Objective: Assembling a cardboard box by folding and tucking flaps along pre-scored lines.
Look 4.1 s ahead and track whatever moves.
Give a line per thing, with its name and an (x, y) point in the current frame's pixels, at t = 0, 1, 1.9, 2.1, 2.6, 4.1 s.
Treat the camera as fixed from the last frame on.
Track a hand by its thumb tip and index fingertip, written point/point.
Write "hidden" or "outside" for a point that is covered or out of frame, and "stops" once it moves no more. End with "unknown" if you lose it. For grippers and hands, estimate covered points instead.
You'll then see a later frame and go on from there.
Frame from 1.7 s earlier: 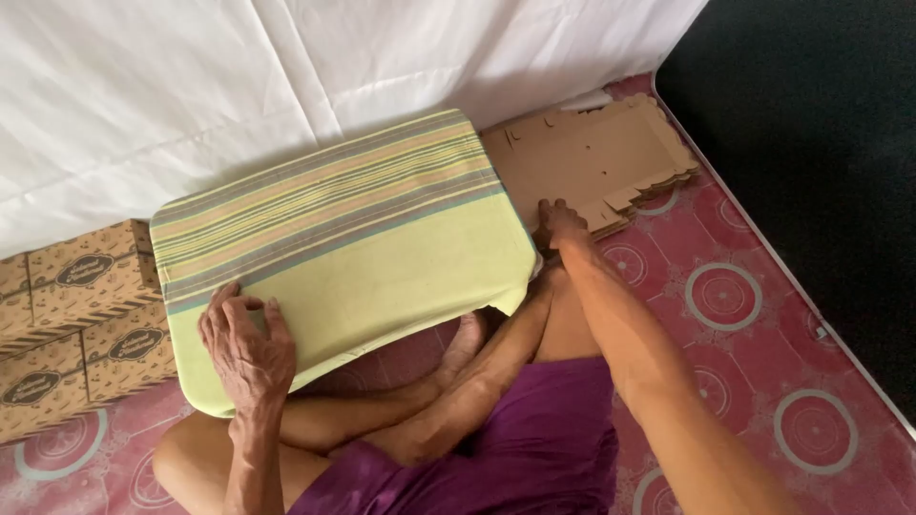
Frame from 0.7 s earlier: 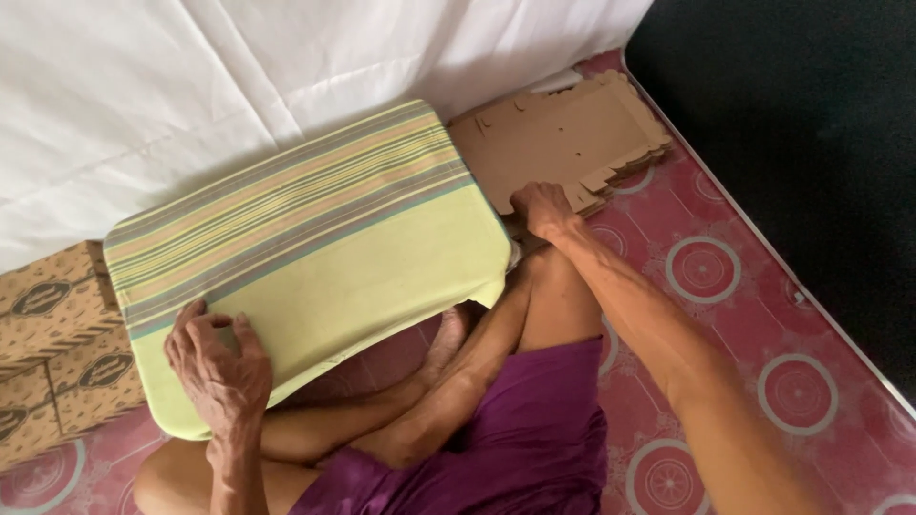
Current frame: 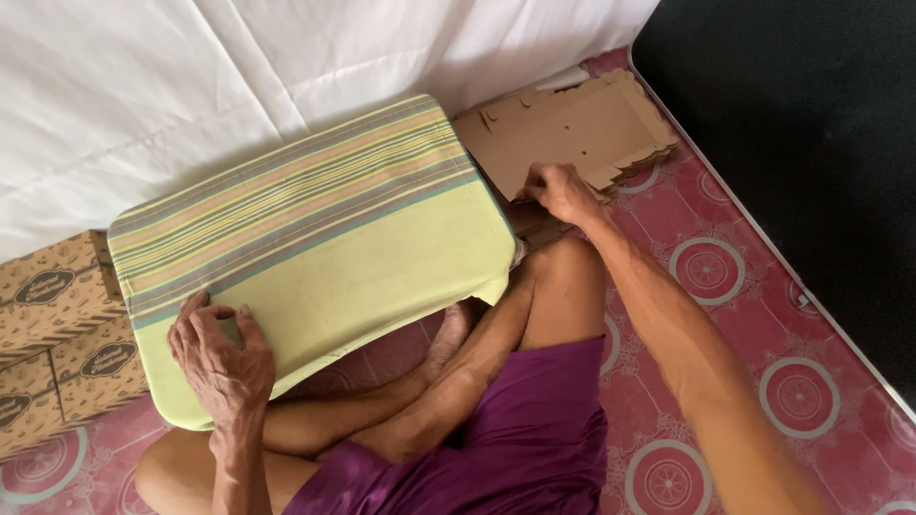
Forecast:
flat printed cardboard box blank: (564, 145) (557, 132) (565, 131) (570, 132) (576, 118) (572, 87)
right hand: (524, 196)/(531, 192) (543, 178)/(551, 180) (565, 181)/(576, 183) (576, 173)/(585, 180) (618, 133)/(621, 144) (630, 82)/(628, 92)

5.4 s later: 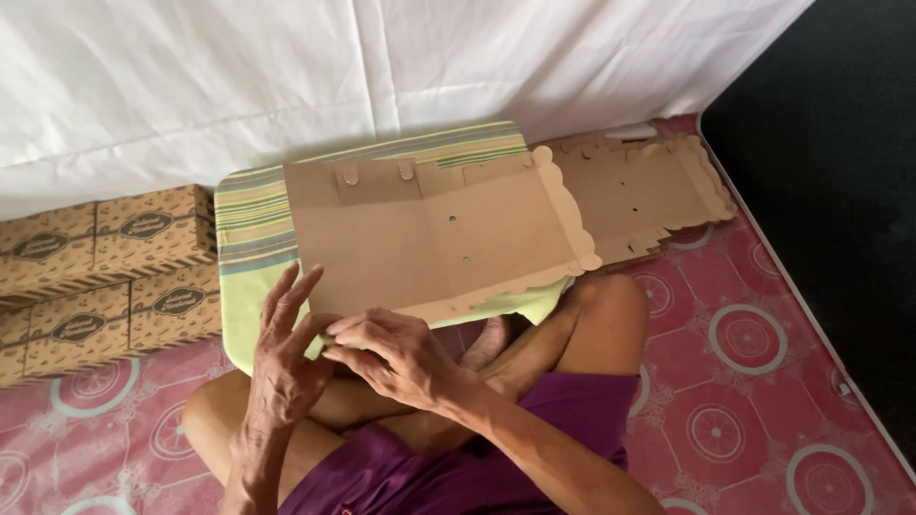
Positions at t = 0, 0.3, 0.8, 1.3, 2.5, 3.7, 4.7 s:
flat printed cardboard box blank: (444, 237) (391, 258) (371, 264) (372, 266) (386, 249) (377, 248) (378, 242)
left hand: (340, 347)/(341, 325) (280, 336)/(264, 337) (275, 369)/(246, 342) (316, 379)/(314, 371) (383, 349)/(382, 300) (366, 350)/(382, 289) (362, 341)/(379, 280)
right hand: (333, 356)/(336, 342) (418, 334)/(413, 312) (436, 309)/(431, 308) (431, 308)/(420, 293) (445, 321)/(421, 291) (475, 300)/(473, 252) (489, 268)/(494, 259)

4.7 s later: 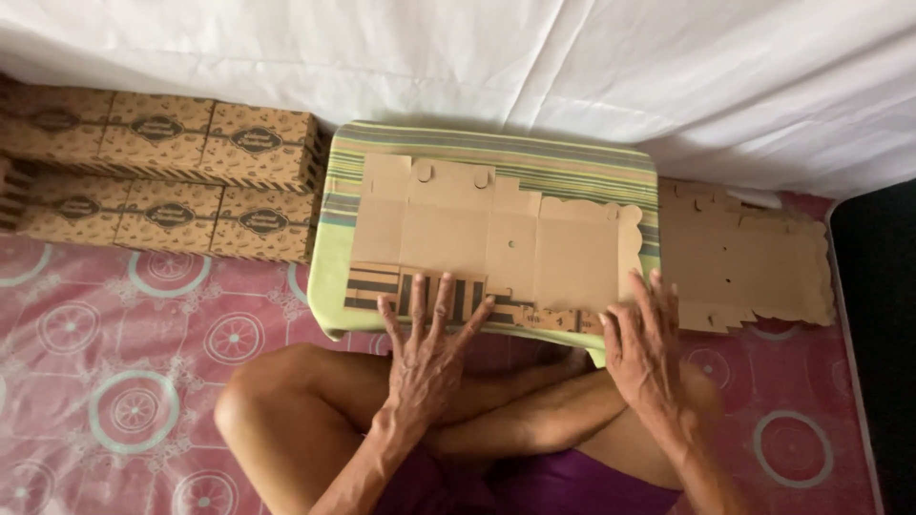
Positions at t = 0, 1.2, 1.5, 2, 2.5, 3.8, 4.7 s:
flat printed cardboard box blank: (495, 249) (498, 250) (501, 249) (505, 250) (502, 249) (508, 257) (510, 266)
left hand: (445, 345)/(489, 297) (436, 338)/(485, 303) (458, 344)/(489, 303) (448, 345)/(500, 310) (443, 349)/(485, 307) (442, 322)/(453, 293) (423, 329)/(441, 303)
right hand: (602, 319)/(612, 313) (528, 356)/(532, 311) (525, 362)/(534, 311) (519, 368)/(522, 310) (528, 370)/(529, 313) (558, 327)/(541, 308) (570, 325)/(555, 316)

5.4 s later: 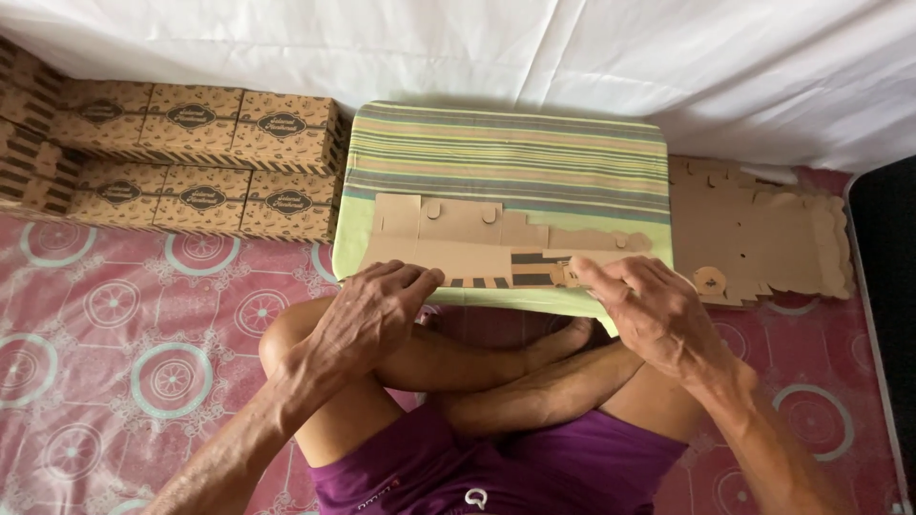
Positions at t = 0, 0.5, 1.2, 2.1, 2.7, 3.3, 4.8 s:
flat printed cardboard box blank: (515, 255) (514, 265) (504, 234) (496, 220) stops
left hand: (422, 287)/(438, 281) (425, 298)/(428, 296) (421, 202)/(415, 212) (450, 158)/(432, 163) (441, 158)/(433, 156) (434, 156)/(432, 157) (456, 232)/(452, 194)
right hand: (600, 287)/(575, 265) (587, 293)/(573, 291) (572, 206)/(571, 214) (537, 163)/(551, 177) (544, 180)/(555, 180) (584, 170)/(595, 166) (531, 214)/(528, 180)

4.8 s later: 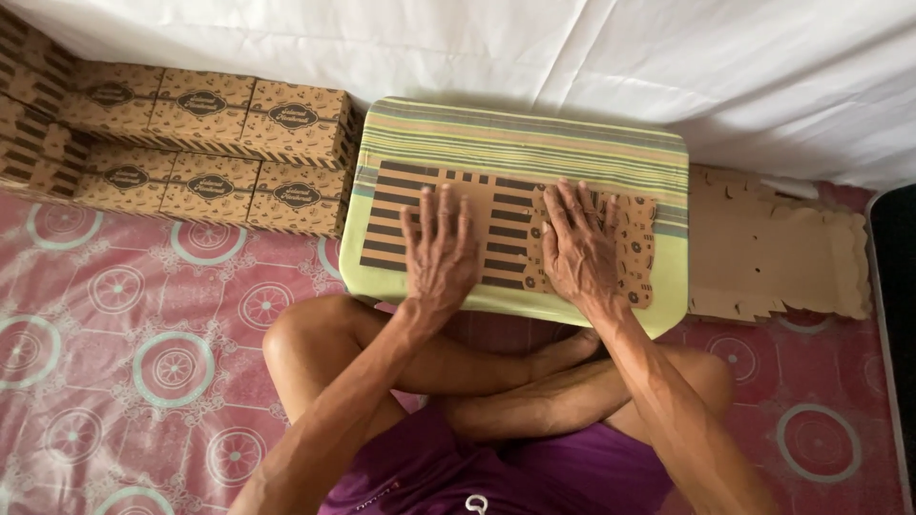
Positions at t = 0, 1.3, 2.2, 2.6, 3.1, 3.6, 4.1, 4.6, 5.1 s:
left hand: (467, 238)/(465, 197) (477, 238)/(504, 192) (521, 197)/(507, 162) (498, 164)/(457, 114) (388, 141)/(336, 107) (488, 219)/(479, 174) (473, 231)/(468, 173) (467, 222)/(472, 170) (466, 221)/(473, 170)
right hand: (546, 223)/(545, 187) (553, 223)/(548, 187) (531, 231)/(535, 190) (531, 234)/(539, 191) (528, 235)/(535, 191) (530, 231)/(536, 185) (482, 228)/(496, 182) (589, 233)/(615, 187) (635, 240)/(659, 196)

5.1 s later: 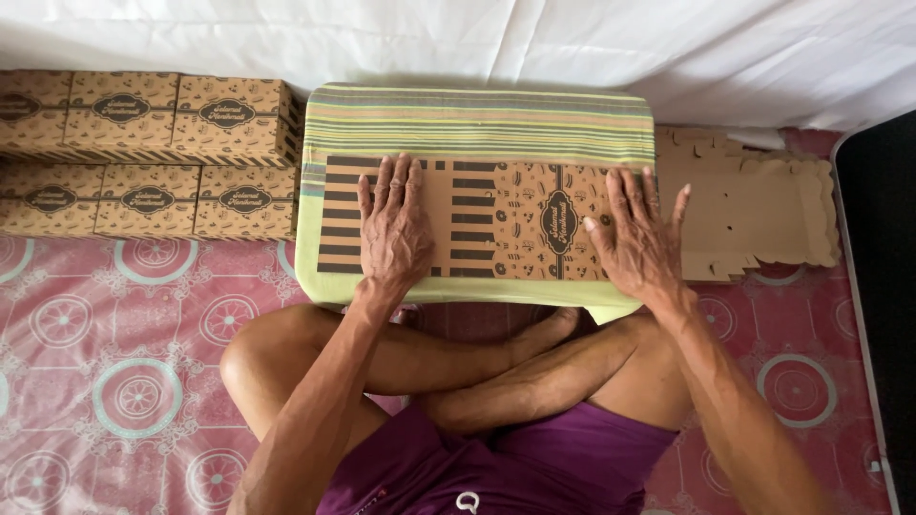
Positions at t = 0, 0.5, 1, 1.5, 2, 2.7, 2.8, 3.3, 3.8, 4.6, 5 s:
left hand: (417, 216)/(417, 162) (412, 215)/(413, 162) (414, 213)/(416, 163) (418, 212)/(413, 162) (424, 204)/(416, 161) (451, 258)/(412, 213) (419, 260)/(379, 216) (434, 221)/(416, 183) (467, 203)/(451, 160) (469, 205)/(460, 162) (469, 207)/(463, 164)
right hand: (592, 219)/(614, 170) (486, 246)/(484, 201) (543, 257)/(557, 218) (587, 246)/(619, 210) (503, 213)/(514, 163) (502, 212)/(511, 165) (503, 213)/(509, 165) (502, 215)/(508, 170) (511, 206)/(521, 174) (560, 213)/(565, 192) (578, 221)/(580, 191)

